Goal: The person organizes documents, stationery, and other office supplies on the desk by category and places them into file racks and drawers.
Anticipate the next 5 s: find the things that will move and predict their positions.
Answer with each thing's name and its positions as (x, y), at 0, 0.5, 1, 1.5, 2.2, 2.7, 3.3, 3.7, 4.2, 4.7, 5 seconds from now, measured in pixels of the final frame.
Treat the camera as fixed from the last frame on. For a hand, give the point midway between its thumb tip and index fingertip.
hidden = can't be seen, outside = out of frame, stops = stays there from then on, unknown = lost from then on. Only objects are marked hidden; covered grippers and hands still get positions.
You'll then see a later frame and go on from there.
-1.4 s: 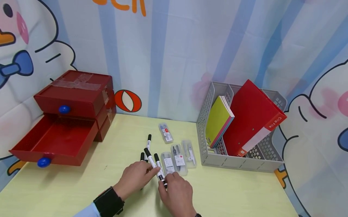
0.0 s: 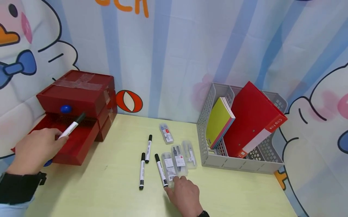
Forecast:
white marker with black cap: (70, 130) (83, 134) hidden hidden hidden hidden hidden hidden hidden hidden hidden
white marker with black cap: (161, 171) (161, 171) (161, 171) (161, 170) (161, 170) (159, 161) (157, 155) (150, 146) (117, 132) (69, 132) (76, 131)
left hand: (73, 139) (84, 142) (91, 142) (109, 127) (143, 148) (157, 161) (158, 158) (151, 151) (118, 141) (72, 141) (79, 140)
right hand: (171, 181) (169, 181) (167, 182) (165, 182) (166, 180) (166, 172) (160, 172) (173, 172) (179, 172) stops

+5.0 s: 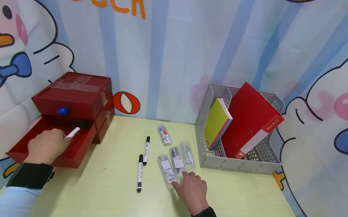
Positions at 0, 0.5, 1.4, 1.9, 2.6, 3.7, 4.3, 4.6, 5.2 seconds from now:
white marker with black cap: (72, 133) (82, 141) (80, 145) (79, 147) stops
white marker with black cap: (140, 174) (140, 174) (140, 174) (140, 174) (140, 174) (138, 168) (162, 164) (165, 162) (142, 147)
left hand: (75, 142) (84, 148) (109, 135) (131, 148) (139, 162) (144, 160) (164, 160) (167, 161) (148, 143)
right hand: (178, 174) (178, 174) (177, 174) (177, 174) (178, 174) (175, 174) (165, 177) (165, 175) (176, 172)

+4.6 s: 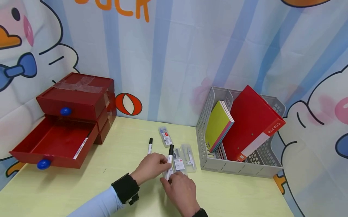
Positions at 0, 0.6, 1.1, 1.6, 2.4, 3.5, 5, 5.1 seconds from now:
white marker with black cap: (169, 163) (146, 146) (108, 132) (73, 132) (81, 135) hidden (81, 142) (81, 142)
left hand: (168, 162) (149, 144) (114, 136) (78, 138) (85, 140) (94, 133) (150, 154) (151, 155)
right hand: (166, 177) (177, 173) (178, 175) (177, 175) (178, 176) stops

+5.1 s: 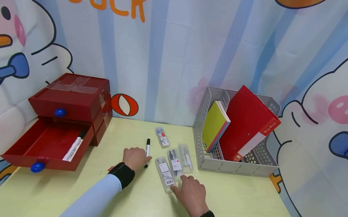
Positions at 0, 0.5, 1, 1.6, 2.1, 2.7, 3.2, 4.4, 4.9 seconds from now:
white marker with black cap: (147, 153) (143, 156) (149, 162) (153, 162) (140, 152) (96, 137) (61, 138) (69, 141) (69, 141)
left hand: (147, 156) (141, 162) (145, 170) (148, 170) (135, 162) (95, 150) (59, 150) (50, 146) (37, 165)

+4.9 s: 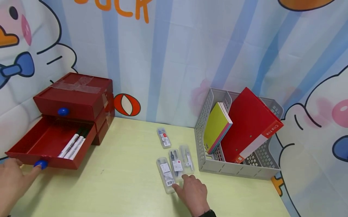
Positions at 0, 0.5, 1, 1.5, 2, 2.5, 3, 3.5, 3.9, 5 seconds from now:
red drawer with blue knob: (52, 144) (53, 142) (62, 133) (67, 128) (77, 122) stops
red drawer with blue knob: hidden hidden (92, 137) (92, 137) (92, 137) (81, 133) (79, 136) (69, 146) (65, 150) (65, 150)
left hand: (40, 163) (50, 161) (62, 146) (70, 137) (81, 127) (84, 135) (83, 141) (68, 159) (63, 166) (104, 152)
right hand: (178, 177) (178, 177) (178, 177) (179, 178) (180, 178) (181, 178) (182, 178) (179, 178) (178, 178) (171, 185)

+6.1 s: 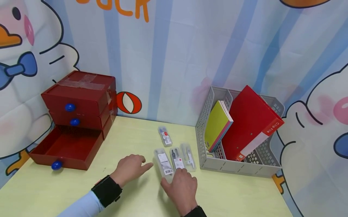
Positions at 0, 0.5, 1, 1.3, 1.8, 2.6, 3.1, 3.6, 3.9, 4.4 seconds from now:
clear plastic compass case with barcode label: (164, 165) (157, 162) (157, 160) (169, 164) (160, 167) (140, 156) (86, 138) (86, 140) (89, 142) (91, 143)
left hand: (149, 161) (157, 162) (158, 160) (159, 165) (154, 164) (139, 156) (90, 143) (89, 144) (91, 146) (93, 149)
right hand: (171, 174) (163, 172) (161, 172) (161, 172) (176, 163) (173, 167) (175, 168) (179, 168) (179, 170) (181, 174)

